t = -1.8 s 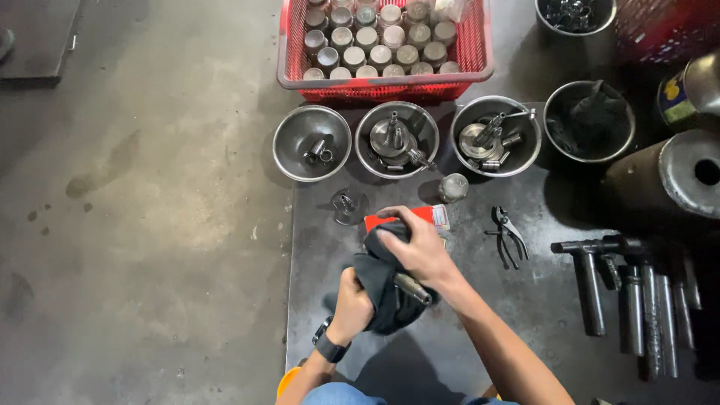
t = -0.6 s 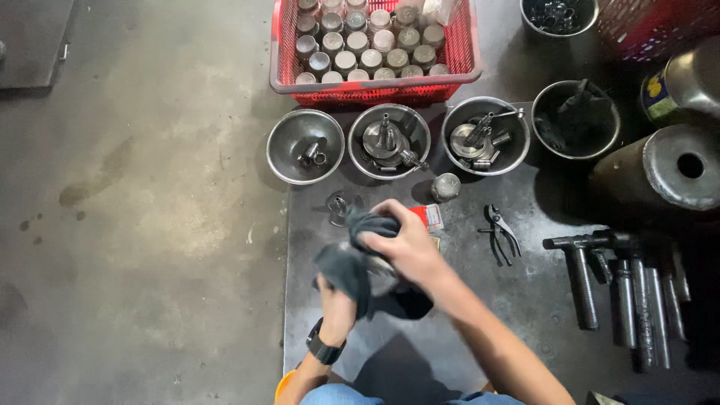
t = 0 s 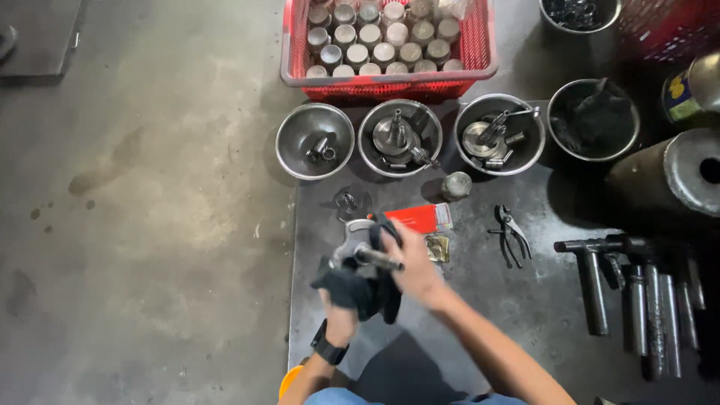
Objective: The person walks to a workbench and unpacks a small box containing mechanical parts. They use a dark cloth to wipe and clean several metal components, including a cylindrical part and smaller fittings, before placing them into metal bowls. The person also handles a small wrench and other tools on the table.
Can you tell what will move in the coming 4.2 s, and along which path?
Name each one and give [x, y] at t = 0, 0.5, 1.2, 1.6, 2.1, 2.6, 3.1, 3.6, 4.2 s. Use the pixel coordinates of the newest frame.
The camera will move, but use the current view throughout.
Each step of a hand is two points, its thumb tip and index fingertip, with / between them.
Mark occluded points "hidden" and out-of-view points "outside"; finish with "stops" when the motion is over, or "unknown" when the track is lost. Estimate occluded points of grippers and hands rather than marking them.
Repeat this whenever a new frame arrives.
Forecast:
dark cloth: [360, 287] [355, 299] [423, 282] [429, 270] [399, 295] [406, 304] [385, 293] [401, 264] [422, 292]
crankshaft half with smooth tapered shaft: [364, 250] [338, 249] [374, 251] [384, 267] [403, 270] [407, 277] [409, 252] [413, 240] [366, 260]
left hand: [345, 275]/[346, 277] [323, 261]/[322, 253] [351, 255]/[343, 248] [375, 270]/[371, 244] [391, 276]/[389, 258] [396, 282]/[392, 249] [393, 273]/[388, 228] [411, 292]/[394, 224] [345, 260]/[351, 237]
right hand: [386, 236]/[387, 236] [367, 280]/[375, 260] [474, 264]/[459, 261] [436, 272]/[425, 255] [410, 287]/[405, 279] [419, 279]/[409, 251] [412, 275]/[408, 259] [422, 270]/[411, 262] [452, 303]/[443, 277]

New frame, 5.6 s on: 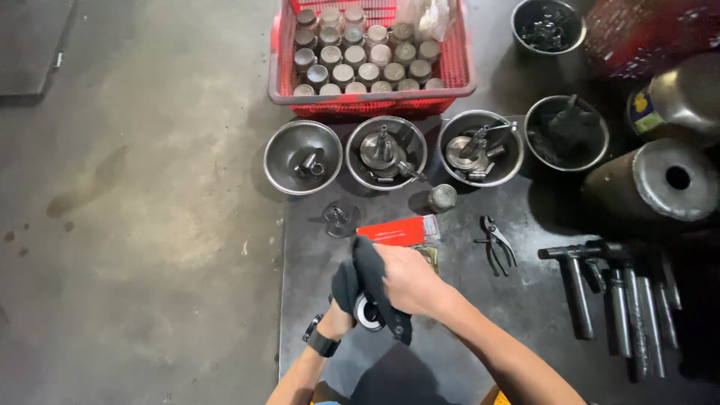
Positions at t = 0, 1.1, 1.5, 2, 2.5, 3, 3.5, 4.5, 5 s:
dark cloth: [369, 281] [370, 292] [371, 275] [379, 259] [370, 276] [382, 280] [420, 300] [377, 307] [382, 314]
crankshaft half with smooth tapered shaft: [369, 309] [366, 264] [354, 246] [352, 263] [343, 257] [372, 295] [376, 281] [296, 243] [311, 223]
left hand: [352, 282]/[362, 262] [335, 260]/[352, 247] [358, 264]/[353, 252] [350, 285]/[343, 275] [332, 273]/[333, 273] [375, 274]/[382, 277] [367, 295]/[357, 279] [341, 289]/[373, 282] unknown
right hand: [376, 276]/[369, 262] [389, 250]/[373, 251] [387, 269]/[375, 279] [406, 268]/[396, 261] [375, 333]/[371, 283] [411, 323]/[393, 278] [473, 300]/[472, 269] [310, 250]/[311, 242] [328, 191]/[330, 191]

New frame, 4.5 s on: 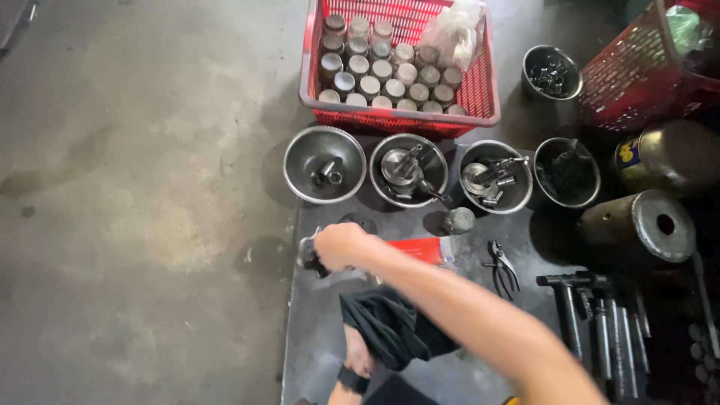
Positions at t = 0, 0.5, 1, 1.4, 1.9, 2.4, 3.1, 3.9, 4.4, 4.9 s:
dark cloth: [391, 326] [387, 332] [383, 337] [405, 321] [439, 293] [488, 327] [423, 317] [420, 305] [407, 314] [420, 308]
crankshaft half with smooth tapered shaft: [313, 254] [324, 234] stops
crankshaft half with splined shaft: [358, 222] [358, 222] [367, 231] [375, 287] [386, 273] [413, 275] [419, 281] [408, 279] [400, 277] [402, 268]
right hand: [332, 264]/[331, 255] [354, 204]/[355, 204] [369, 237]/[371, 226] [468, 284]/[471, 261] [499, 306]/[495, 285] [559, 310]/[553, 330] [465, 291]/[445, 279] [455, 293]/[461, 271] [440, 279]/[427, 268] [431, 268]/[418, 257]

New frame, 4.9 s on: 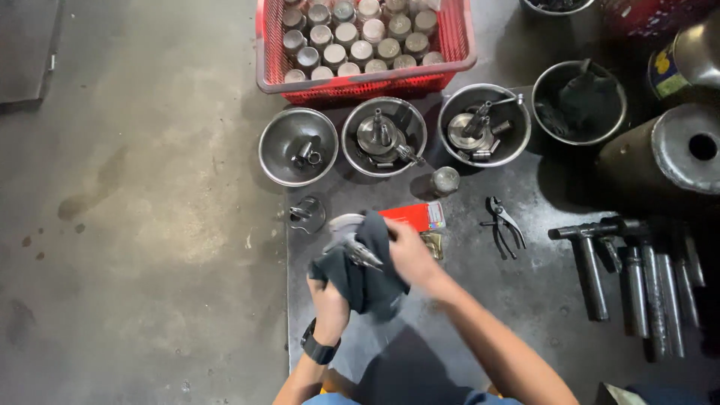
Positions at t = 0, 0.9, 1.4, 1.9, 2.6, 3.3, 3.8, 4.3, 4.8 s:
dark cloth: [369, 279] [381, 281] [374, 266] [404, 268] [365, 274] [374, 285] [368, 287] [388, 310] [370, 284]
crankshaft half with splined shaft: [352, 242] [369, 288] [367, 282] [331, 259] [391, 273] [397, 284] [394, 264] [370, 260] [368, 260]
left hand: [339, 263]/[346, 263] [347, 277]/[347, 271] [332, 277]/[345, 272] [323, 270]/[304, 257] [369, 296]/[372, 290] [386, 281]/[378, 240] [389, 278]/[384, 241] [356, 282]/[337, 250] [360, 288]/[348, 244]
right hand: [371, 239]/[361, 229] [361, 249]/[362, 243] [361, 248]/[354, 240] [435, 232]/[420, 228] [397, 288]/[386, 269] [394, 301]/[386, 285] [400, 287]/[394, 261] [397, 297]/[384, 291] [391, 286]/[379, 282]

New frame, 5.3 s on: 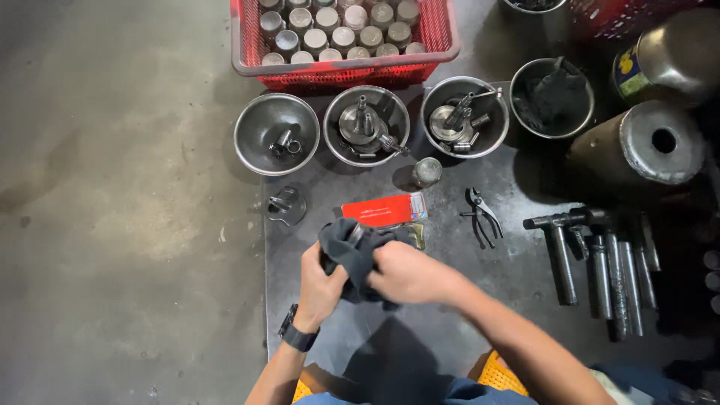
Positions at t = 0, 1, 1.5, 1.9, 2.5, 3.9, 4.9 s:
dark cloth: [358, 259] [369, 307] [375, 248] [380, 296] [378, 262] [326, 314] [376, 268]
crankshaft half with splined shaft: [353, 239] [348, 255] [335, 243] [360, 268] [364, 234] [328, 222] [282, 265]
left hand: [347, 258]/[344, 239] [317, 266]/[311, 252] [307, 239]/[316, 238] [339, 279]/[319, 251] [322, 240]/[363, 229] [260, 313]/[284, 297] [238, 268]/[273, 245]
right hand: [370, 280]/[369, 277] [388, 264]/[375, 266] [394, 278]/[404, 265] [402, 259]/[387, 244] [395, 271]/[404, 270] [327, 238]/[330, 212] [452, 259]/[460, 247]

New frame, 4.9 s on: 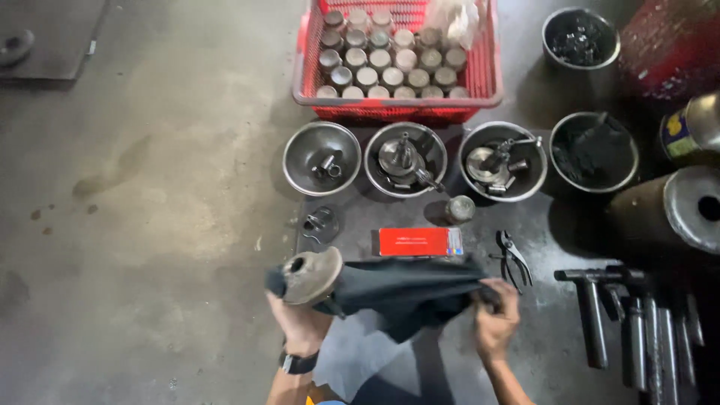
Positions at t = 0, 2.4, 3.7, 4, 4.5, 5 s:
dark cloth: [399, 292] [392, 280] [406, 292] [415, 288] [395, 314] [404, 308]
crankshaft half with splined shaft: [312, 277] [292, 252] [360, 283] [332, 272] [374, 296] [376, 316]
left hand: [272, 274]/[306, 256] [239, 297]/[271, 274] [349, 289]/[344, 280] [301, 273]/[313, 265] [381, 292]/[368, 295] [386, 289]/[388, 310]
right hand: [476, 294]/[485, 283] [457, 290]/[451, 286] [413, 280]/[409, 268] [447, 291]/[434, 283] [390, 332]/[379, 323] [407, 366]/[388, 334]

